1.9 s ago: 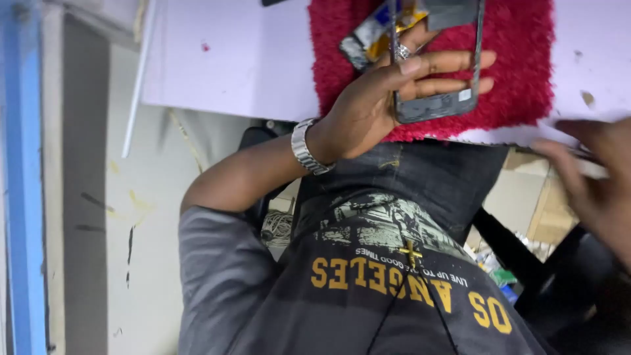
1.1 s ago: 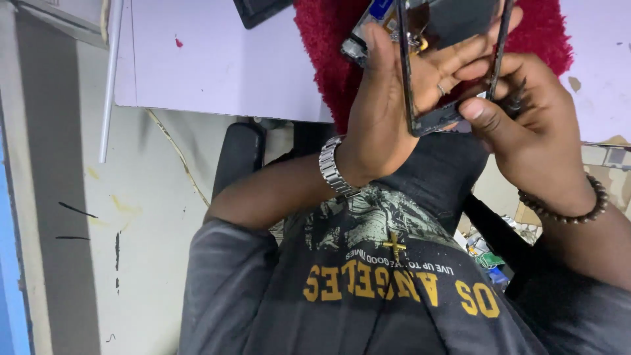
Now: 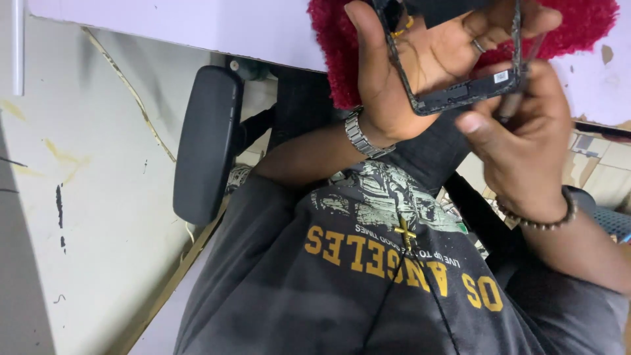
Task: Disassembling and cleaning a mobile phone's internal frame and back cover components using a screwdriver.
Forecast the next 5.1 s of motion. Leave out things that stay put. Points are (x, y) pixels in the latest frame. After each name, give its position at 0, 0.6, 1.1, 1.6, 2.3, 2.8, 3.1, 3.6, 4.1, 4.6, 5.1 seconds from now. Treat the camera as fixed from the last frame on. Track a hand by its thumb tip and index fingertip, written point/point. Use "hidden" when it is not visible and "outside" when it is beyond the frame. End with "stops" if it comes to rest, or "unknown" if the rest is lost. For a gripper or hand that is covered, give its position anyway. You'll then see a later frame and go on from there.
black phone inner frame: (454, 28) (463, 25) (533, 24) (499, 26) (424, 35) (412, 39) (409, 38) (400, 40) (399, 41) (417, 37) (434, 36)
small black screwdriver: (512, 101) (550, 85) (589, 69) (571, 60) (540, 112) (444, 154) (447, 151) (438, 144) (453, 141) (456, 137) (441, 139)
left hand: (350, 14)/outside (368, 10)/outside (407, 37)/outside (396, 28)/(465, 55) (301, 52)/outside (305, 37)/(463, 22) (310, 34)/(464, 32) (313, 42)/(449, 46) (322, 27)/(450, 37) (340, 43)/(468, 19) (354, 26)/(491, 10)
right hand: (460, 119)/(500, 85) (430, 115)/(465, 83) (481, 103)/(527, 72) (469, 108)/(506, 77) (544, 111)/(515, 112) (437, 151)/(418, 129) (442, 141)/(416, 127) (433, 131)/(409, 116) (437, 142)/(449, 106) (413, 118)/(420, 106) (427, 101)/(431, 99)

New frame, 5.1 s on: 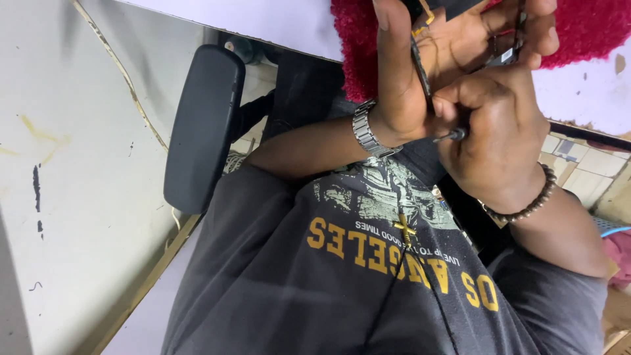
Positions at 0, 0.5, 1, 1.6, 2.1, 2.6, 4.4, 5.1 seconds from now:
black phone inner frame: (465, 22) (467, 23) (468, 22) (472, 27) (477, 37) (493, 24) (459, 32) (472, 24)
small black screwdriver: (459, 133) (525, 119) (491, 136) (486, 136) hidden hidden (453, 127) (515, 123)
left hand: (377, 5)/outside (379, 6)/outside (375, 15)/(548, 10) (386, 18)/(546, 12) (391, 34)/(553, 16) (455, 20)/outside (357, 19)/outside (371, 22)/(568, 0)
right hand: (448, 92)/(452, 91) (482, 96)/(486, 89) (434, 108)/(447, 89) (469, 101)/(474, 98) (569, 149)/(552, 159) (598, 140)/(602, 131) (441, 135)/(425, 100) (492, 120)/(517, 101)

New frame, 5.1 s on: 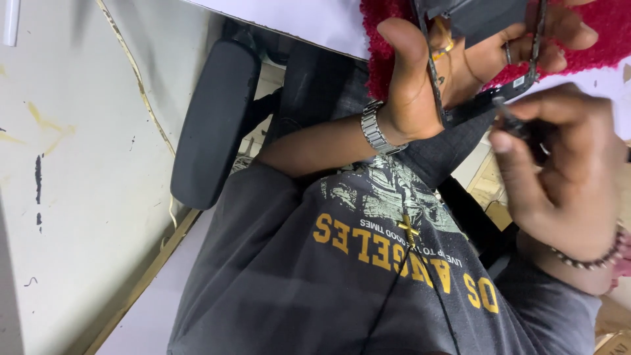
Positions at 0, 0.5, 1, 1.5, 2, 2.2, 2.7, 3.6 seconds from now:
black phone inner frame: (480, 35) (483, 51) (498, 43) (477, 55) (462, 74) (462, 75) (461, 78) (464, 72)
small black screwdriver: (523, 131) (501, 126) (486, 148) (472, 170) (487, 161) (471, 167) (469, 163) (492, 142)
left hand: (386, 29)/(569, 15) (387, 53)/(518, 35) (467, 45)/(547, 6) (365, 30)/outside (362, 29)/(412, 0) (363, 27)/(418, 9) (372, 29)/(421, 19) (384, 23)/(424, 8)
right hand: (499, 128)/(525, 110) (475, 100)/(482, 101) (573, 175)/(554, 166) (450, 135)/(463, 129) (478, 167)/(472, 139) (458, 175)/(442, 142) (457, 171)/(441, 137) (474, 153)/(491, 120)

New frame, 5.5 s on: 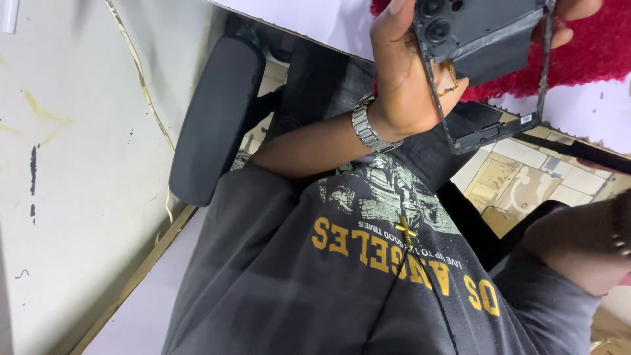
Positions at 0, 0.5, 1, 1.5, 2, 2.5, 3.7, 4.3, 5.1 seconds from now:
small black screwdriver: hidden hidden (481, 126) (458, 118) (491, 127) (491, 132) (469, 114) (489, 119) (478, 109)
left hand: outside (401, 1)/(440, 23) (395, 13)/(421, 8) (399, 20)/(433, 13) (388, 7)/(412, 16) (388, 11)/(404, 3) (392, 4)/outside (395, 1)/outside outside

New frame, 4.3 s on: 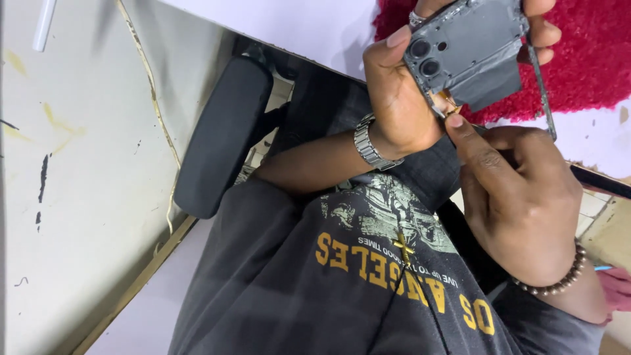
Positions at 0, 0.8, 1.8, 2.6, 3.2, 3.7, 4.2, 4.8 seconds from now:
black phone inner frame: (481, 81) (483, 80) (486, 78) (484, 79) (489, 75) (490, 69) stops
small black screwdriver: (488, 146) (478, 136) (487, 143) (489, 136) (472, 130) (485, 131) (496, 127) (476, 137)
left hand: (400, 35)/outside (403, 31)/outside (407, 34)/(456, 2) (411, 54)/(446, 25) (429, 60)/(459, 29) (424, 50)/outside (421, 49)/outside (425, 48)/outside
right hand: (472, 148)/(458, 120) (468, 141)/(451, 112) (470, 144)/(454, 115) (455, 120)/(463, 110) (456, 113)/(460, 113) (470, 115)/(472, 117) (466, 112)/(473, 106) (462, 111)/(457, 112)

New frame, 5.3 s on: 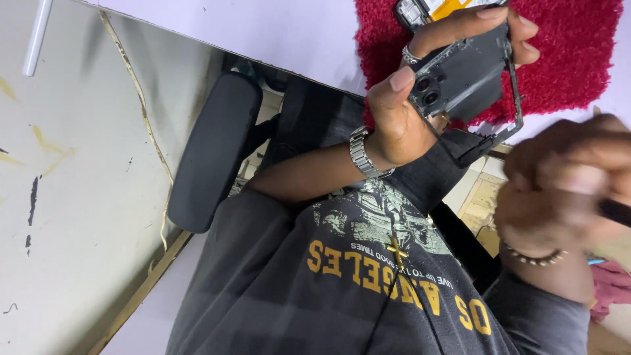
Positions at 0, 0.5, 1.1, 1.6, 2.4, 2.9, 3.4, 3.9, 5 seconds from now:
black phone inner frame: (467, 87) (471, 85) (476, 80) (477, 88) (469, 88) (461, 88) (458, 83) (459, 82) (475, 76)
small black screwdriver: (609, 209) (525, 182) (444, 156) (531, 173) (477, 165) (463, 151) (450, 141) (447, 136) (467, 149)
left hand: (405, 70)/(497, 21) (407, 57)/(495, 14) (421, 48)/(518, 12) (427, 64)/(527, 21) (403, 51)/(480, 31) (408, 53)/(475, 39) (413, 46)/(472, 39) (416, 43)/(469, 35) (429, 65)/(471, 28)
right hand: (570, 168)/(565, 164) (628, 139)/(599, 147) (451, 102)/(453, 108) (497, 137)/(494, 128) (466, 158)/(453, 139) (457, 153)/(441, 126) (445, 140)/(433, 115) (437, 134)/(428, 107) (440, 122)/(463, 108)

